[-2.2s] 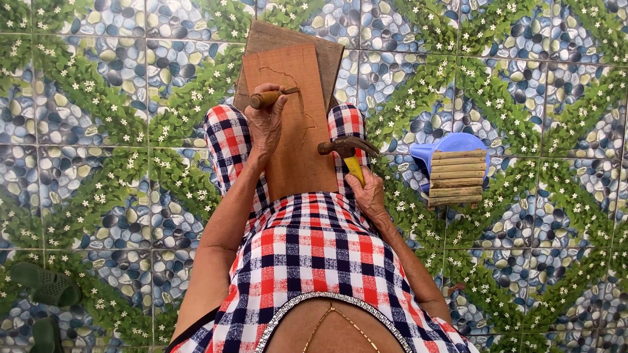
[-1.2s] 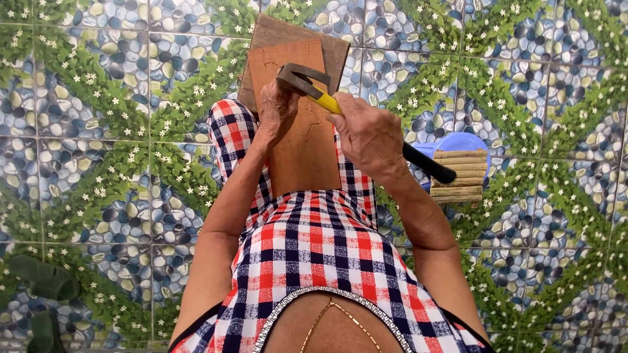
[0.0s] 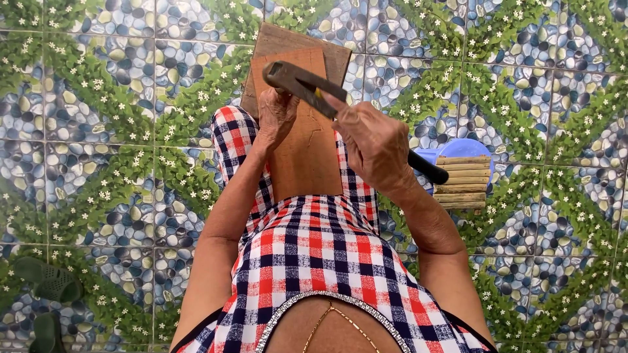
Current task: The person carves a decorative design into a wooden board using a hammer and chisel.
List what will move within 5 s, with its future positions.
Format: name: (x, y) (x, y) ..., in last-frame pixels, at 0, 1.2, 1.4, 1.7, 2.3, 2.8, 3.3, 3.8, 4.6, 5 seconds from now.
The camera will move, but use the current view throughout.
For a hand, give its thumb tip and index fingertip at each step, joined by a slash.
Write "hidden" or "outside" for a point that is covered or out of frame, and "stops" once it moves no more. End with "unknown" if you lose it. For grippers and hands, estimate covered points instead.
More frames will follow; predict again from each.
claw hammer with yellow and black handle: (334, 106) (378, 126) (376, 142) (365, 162) (373, 153) (351, 103) (373, 105) (393, 118) (377, 120) (341, 113)
wooden-handled chisel: hidden (276, 112) (275, 94) (273, 90) (282, 88) (291, 79) (279, 93) (274, 104) (284, 89) (281, 95)
left hand: (299, 91)/(294, 98) (282, 109)/(276, 102) (283, 85)/(277, 81) (284, 85)/(278, 80) (292, 84)/(286, 80) (307, 82)/(300, 85) (289, 90)/(283, 88) (278, 95)/(271, 91) (297, 86)/(291, 80) (297, 82)/(297, 83)
right hand: (338, 121)/(330, 102) (386, 140)/(386, 118) (380, 156)/(384, 130) (367, 173)/(369, 149) (374, 165)/(377, 143) (349, 115)/(343, 98) (376, 124)/(382, 92) (392, 135)/(402, 105) (379, 135)/(384, 107) (339, 117)/(329, 98)

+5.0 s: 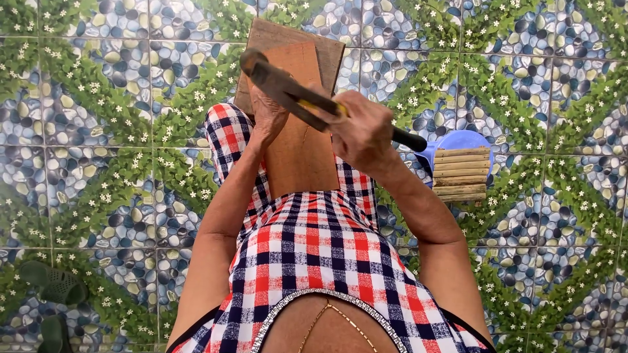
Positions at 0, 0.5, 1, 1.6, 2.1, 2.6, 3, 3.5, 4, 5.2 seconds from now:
claw hammer with yellow and black handle: (329, 107) (351, 101) (371, 110) (369, 114) (352, 105) (324, 95) (365, 115) (389, 130) (384, 133) (353, 118)
wooden-handled chisel: (272, 91) (269, 98) (262, 96) (272, 94) (280, 91) (272, 100) (266, 106) (269, 93) (260, 92) (281, 93)
left hand: (288, 78)/(288, 79) (277, 89)/(270, 85) (270, 89)/(262, 84) (281, 88)/(276, 84) (292, 87)/(286, 82) (286, 85)/(282, 83) (269, 101)/(263, 98) (274, 87)/(270, 83) (268, 85)/(261, 80) (293, 87)/(285, 90)
right hand: (327, 110)/(317, 92) (357, 119)/(359, 85) (371, 127)/(377, 98) (371, 130)/(374, 101) (361, 120)/(359, 96) (337, 109)/(327, 89) (369, 133)/(371, 103) (389, 145)/(397, 120) (385, 148)/(393, 124) (357, 126)/(347, 110)

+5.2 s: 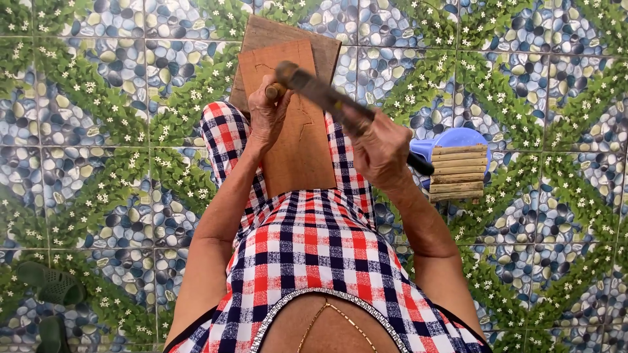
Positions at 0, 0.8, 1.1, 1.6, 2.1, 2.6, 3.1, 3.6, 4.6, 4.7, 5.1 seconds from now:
claw hammer with yellow and black handle: (348, 116) (340, 111) (356, 113) (385, 123) (375, 129) (370, 132) (367, 133) (368, 134) (327, 131) (325, 125) (353, 130)
wooden-handled chisel: (277, 91) (267, 115) (261, 101) (249, 76) (285, 111) (288, 116) (283, 114) (285, 112) (288, 92) (292, 93) (298, 121)
left hand: (289, 86)/(281, 88) (276, 106)/(266, 105) (268, 92)/(258, 92) (264, 78)/(255, 71) (289, 117)/(295, 111) (298, 117)/(290, 115) (293, 113)/(284, 113) (294, 111)/(287, 111) (295, 93)/(287, 88) (290, 90)/(289, 90) (301, 121)/(299, 123)
right hand: (353, 124)/(342, 108) (349, 127)/(348, 102) (360, 128)/(367, 99) (385, 138)/(396, 112) (375, 141)/(383, 120) (371, 145)/(376, 128) (367, 145)/(372, 128) (367, 145)/(372, 128) (332, 135)/(326, 117) (338, 128)/(330, 113) (355, 141)/(357, 126)

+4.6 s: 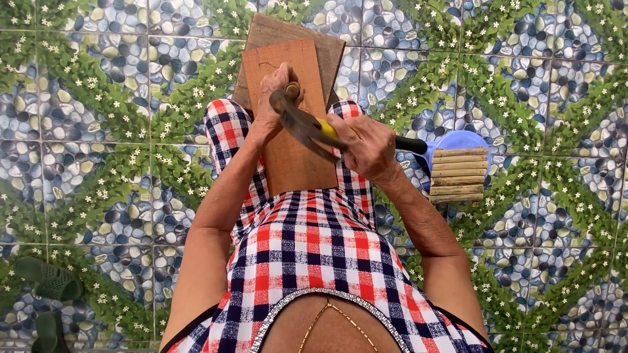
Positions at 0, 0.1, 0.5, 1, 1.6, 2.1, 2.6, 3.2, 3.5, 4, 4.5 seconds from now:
claw hammer with yellow and black handle: (332, 130) (330, 124) (357, 130) (372, 172) (360, 175) (363, 173) (368, 176) (364, 172) (365, 171) (372, 171) (371, 175)
wooden-handled chisel: (292, 91) (296, 92) (301, 120) (314, 114) (315, 108) (315, 107) (314, 108) (309, 102) (310, 101) (316, 114) (317, 108)
left hand: (299, 92)/(292, 87) (294, 89)/(293, 89) (304, 120)/(302, 122) (315, 113)/(317, 107) (316, 109)/(318, 101) (316, 107)/(317, 100) (316, 108)/(317, 101) (310, 105)/(314, 98) (311, 104)/(314, 96) (317, 113)/(321, 109) (318, 106)/(320, 102)
right hand: (336, 135)/(331, 116) (342, 127)/(334, 112) (359, 140)/(361, 126) (367, 176)/(366, 163) (352, 178)/(359, 166) (354, 176)/(360, 166) (360, 182)/(362, 177) (356, 178)/(362, 171) (355, 172)/(360, 164) (364, 179)/(378, 170) (362, 177)/(375, 168)

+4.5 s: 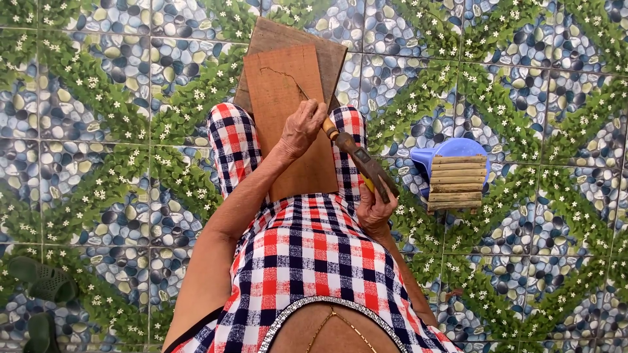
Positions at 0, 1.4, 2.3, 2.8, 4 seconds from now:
claw hammer with yellow and black handle: (370, 181) (365, 171) (366, 173) (366, 163) (374, 176)
left hand: (319, 111)/(321, 107) (318, 109)/(321, 102) (316, 110)/(320, 105) (312, 103)/(315, 101) (315, 125)/(326, 121)
right hand: (362, 183)/(374, 174) (356, 176)/(362, 164) (354, 179)/(359, 169) (360, 173)/(366, 159) (369, 186)/(383, 174)

